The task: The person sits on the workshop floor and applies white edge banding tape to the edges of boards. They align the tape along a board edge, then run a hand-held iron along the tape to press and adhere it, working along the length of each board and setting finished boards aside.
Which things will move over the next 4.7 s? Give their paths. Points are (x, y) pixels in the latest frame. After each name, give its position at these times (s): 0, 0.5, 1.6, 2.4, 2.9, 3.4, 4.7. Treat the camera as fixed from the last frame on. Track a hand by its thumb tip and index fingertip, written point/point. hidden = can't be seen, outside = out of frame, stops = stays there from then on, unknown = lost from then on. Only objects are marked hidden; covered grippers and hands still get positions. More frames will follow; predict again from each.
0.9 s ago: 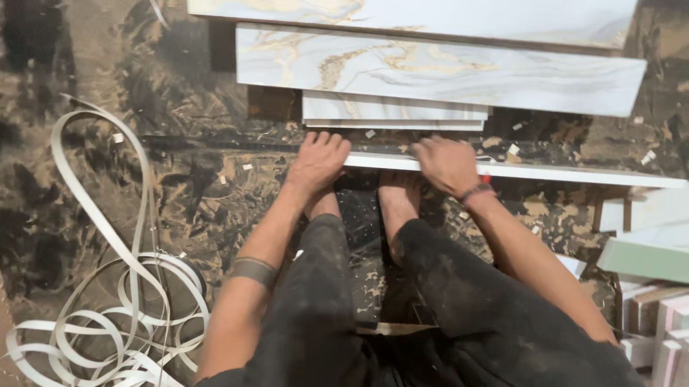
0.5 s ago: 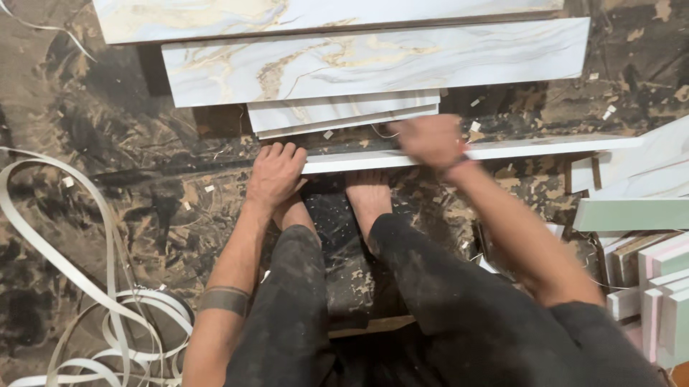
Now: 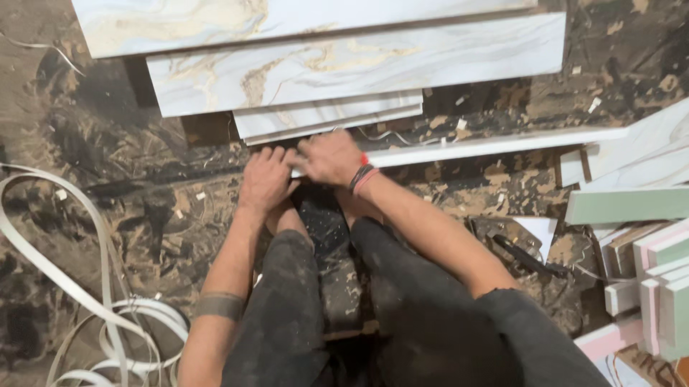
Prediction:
marble-patterned board with white banded edge: (444, 151) (444, 152) (444, 152) (362, 73) (344, 72) stops
marble-patterned board with raw brown edge: (305, 19) (305, 19) (305, 19) (305, 19) outside outside (325, 168)
long white edge banding tape: (99, 303) (99, 303) (99, 303) (99, 303) (99, 303) (99, 303) (111, 361)
left hand: (297, 183)/(292, 155) (324, 181)/(321, 142) (262, 161)/(270, 171) (125, 118)/(144, 113) (231, 222)/(228, 208) (123, 260)/(98, 252) (301, 237)/(302, 214)
right hand: (286, 160)/(305, 150) (400, 175)/(404, 133) (517, 154)/(527, 150) (433, 85)/(429, 90) (377, 41)/outside (372, 55)/outside (363, 189)/(349, 168)

